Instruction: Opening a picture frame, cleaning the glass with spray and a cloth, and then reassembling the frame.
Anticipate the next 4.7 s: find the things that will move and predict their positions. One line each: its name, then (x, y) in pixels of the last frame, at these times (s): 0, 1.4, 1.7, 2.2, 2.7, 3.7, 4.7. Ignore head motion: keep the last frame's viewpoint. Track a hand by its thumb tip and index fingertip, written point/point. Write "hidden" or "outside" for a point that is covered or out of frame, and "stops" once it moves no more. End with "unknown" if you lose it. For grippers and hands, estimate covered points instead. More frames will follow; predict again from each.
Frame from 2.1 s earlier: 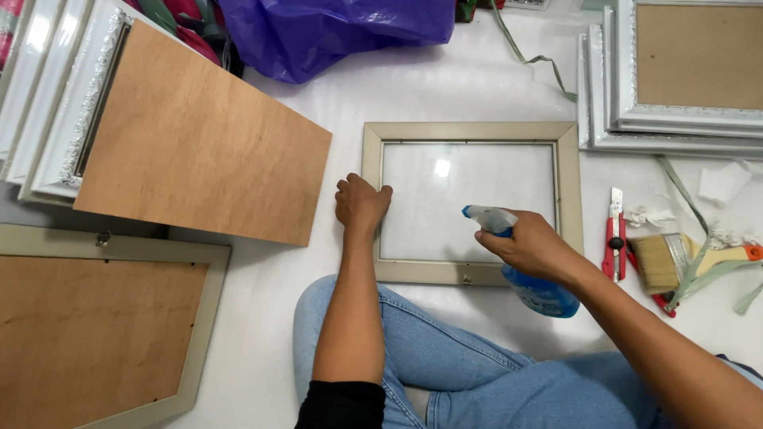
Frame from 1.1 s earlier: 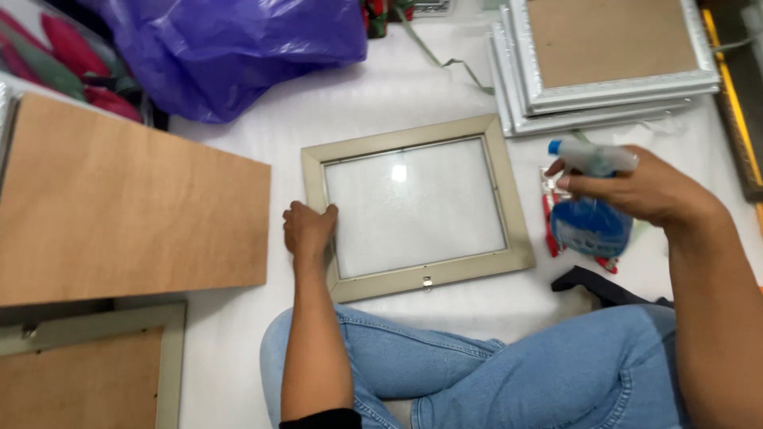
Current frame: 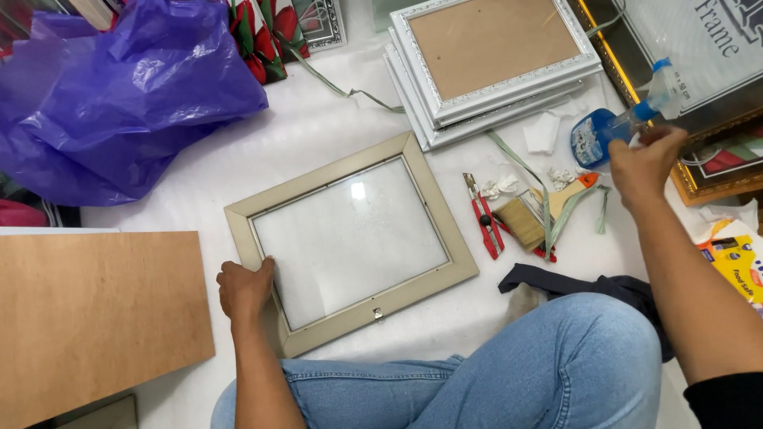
crumpled white tissue wad: (561, 179) (563, 168) (386, 227) (245, 223) (246, 222) (264, 228) (333, 248)
left hand: (271, 259)/(243, 275) (265, 262)/(239, 276) (284, 240)/(281, 227) (247, 226)/(247, 216) (246, 223)/(249, 217) (262, 228)/(259, 228) (328, 245)/(331, 240)
right hand: (619, 143)/(646, 135) (559, 170)/(566, 167) (387, 231)/(394, 212) (359, 259)/(387, 233) (316, 272)/(335, 236) (288, 260)/(294, 230) (335, 256)/(341, 236)

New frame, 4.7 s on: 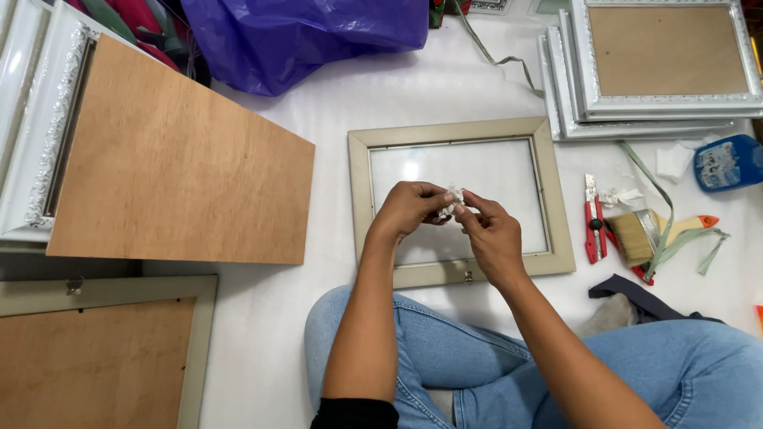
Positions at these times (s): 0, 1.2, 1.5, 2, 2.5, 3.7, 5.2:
crumpled white tissue wad: (452, 203) (529, 215) (385, 235) (537, 207) (495, 210) (379, 202) (500, 170)
left hand: (450, 198)/(446, 196) (379, 187)/(361, 180) (386, 184)/(357, 178) (369, 165)/(343, 161) (376, 162)/(347, 158) (376, 162)/(352, 158) (367, 161)/(356, 156)
right hand: (458, 210)/(464, 195) (523, 219)/(524, 218) (393, 244)/(393, 242) (527, 216)/(526, 217) (493, 212)/(494, 215) (391, 207)/(390, 209) (495, 173)/(496, 174)

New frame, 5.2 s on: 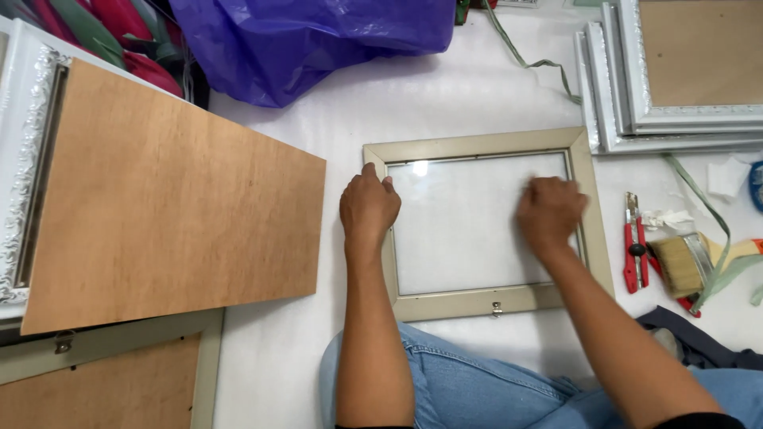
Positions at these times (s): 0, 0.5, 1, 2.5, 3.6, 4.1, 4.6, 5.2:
crumpled white tissue wad: (531, 185) hidden hidden (426, 186) (460, 282) (479, 252) (489, 175) (511, 259)
left hand: (387, 182)/(373, 173) (381, 186)/(373, 174) (375, 191)/(368, 173) (373, 184)/(370, 175) (385, 177)/(378, 180) (384, 177)/(376, 181) (391, 179)/(373, 181) (491, 237)/(497, 220)
right hand: (525, 188)/(526, 190) (411, 208)/(411, 199) (458, 188)/(458, 188) (433, 194)/(427, 194) (473, 274)/(469, 275) (488, 252)/(483, 252) (498, 180)/(496, 183) (589, 240)/(584, 219)

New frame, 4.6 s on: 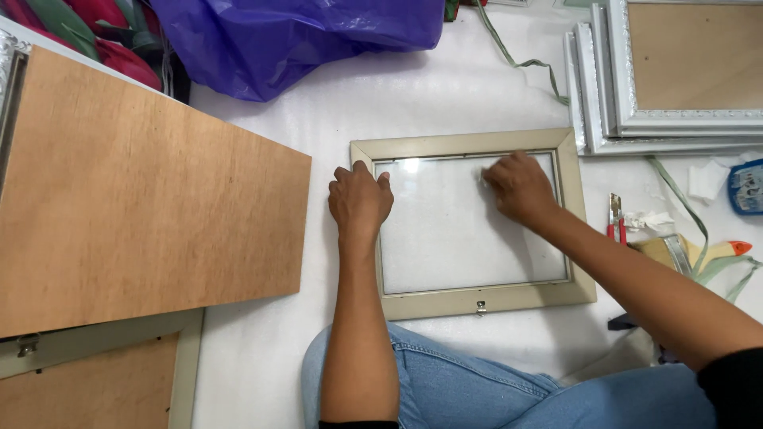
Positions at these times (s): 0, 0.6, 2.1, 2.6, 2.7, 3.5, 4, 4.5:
crumpled white tissue wad: (483, 176) (503, 263) (547, 158) (552, 270) (546, 271) (564, 253) (565, 275) (559, 154)
left hand: (384, 179)/(365, 181) (484, 240)/(489, 223) (525, 166)/(518, 172) (527, 272)/(535, 264) (522, 275)/(532, 264) (545, 261)/(541, 248) (541, 268)/(538, 264) (541, 155)/(536, 151)
right hand: (492, 182)/(490, 185) (581, 246)/(576, 224) (685, 180)/(673, 170) (694, 175)/(679, 168) (695, 174)/(680, 168) (693, 174)/(680, 168) (692, 175)/(677, 168) (714, 179)/(698, 171)

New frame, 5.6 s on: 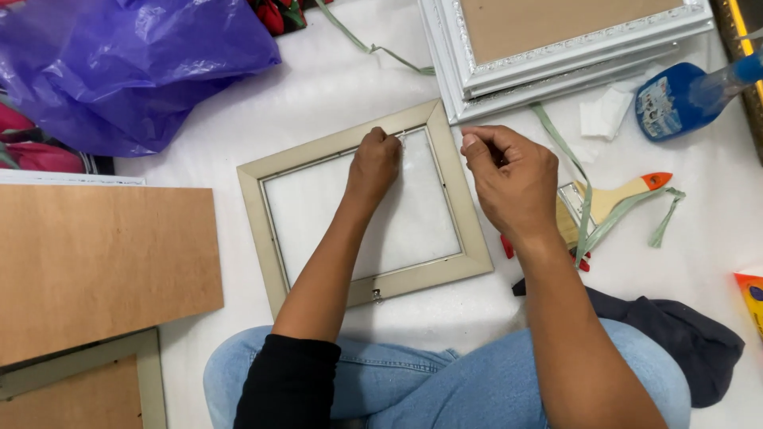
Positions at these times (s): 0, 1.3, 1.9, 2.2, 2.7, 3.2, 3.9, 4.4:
crumpled white tissue wad: (401, 139) (389, 146) (397, 199) (390, 179) (392, 249) (400, 178) (400, 205) (413, 265)
left hand: (398, 154)/(398, 158) (381, 157)/(382, 159) (392, 208)/(391, 209) (387, 189)/(385, 193) (346, 238)/(342, 227) (262, 198)/(251, 188) (254, 195)/(246, 193) (266, 197)/(254, 197)
right hand: (475, 143)/(464, 139) (461, 155)/(450, 154) (455, 157)/(445, 157) (455, 157)/(445, 156) (410, 248)/(401, 232) (403, 181)/(405, 176) (410, 202)/(403, 200) (426, 266)/(421, 265)

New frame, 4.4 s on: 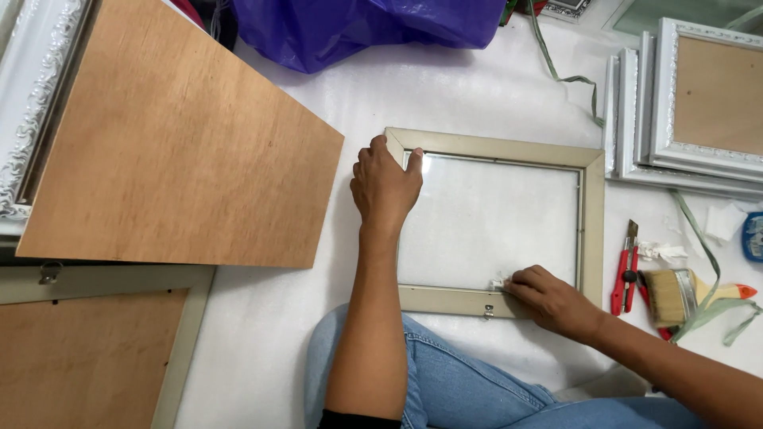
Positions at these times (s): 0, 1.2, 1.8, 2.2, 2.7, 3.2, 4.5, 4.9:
crumpled white tissue wad: (501, 282) (456, 245) (439, 215) (427, 151) (421, 240) (421, 264) (560, 250) (551, 245)
left hand: (417, 155)/(385, 145) (417, 151)/(388, 148) (405, 164)/(385, 168) (396, 169)/(383, 167) (398, 173)/(384, 169) (398, 186)/(390, 170) (553, 252)/(552, 243) (545, 250)/(543, 240)
right hand: (518, 289)/(508, 285) (469, 253)/(466, 251) (449, 222)/(450, 222) (435, 162)/(431, 161) (432, 248)/(430, 240) (436, 267)/(427, 264) (572, 260)/(568, 241) (556, 255)/(557, 238)

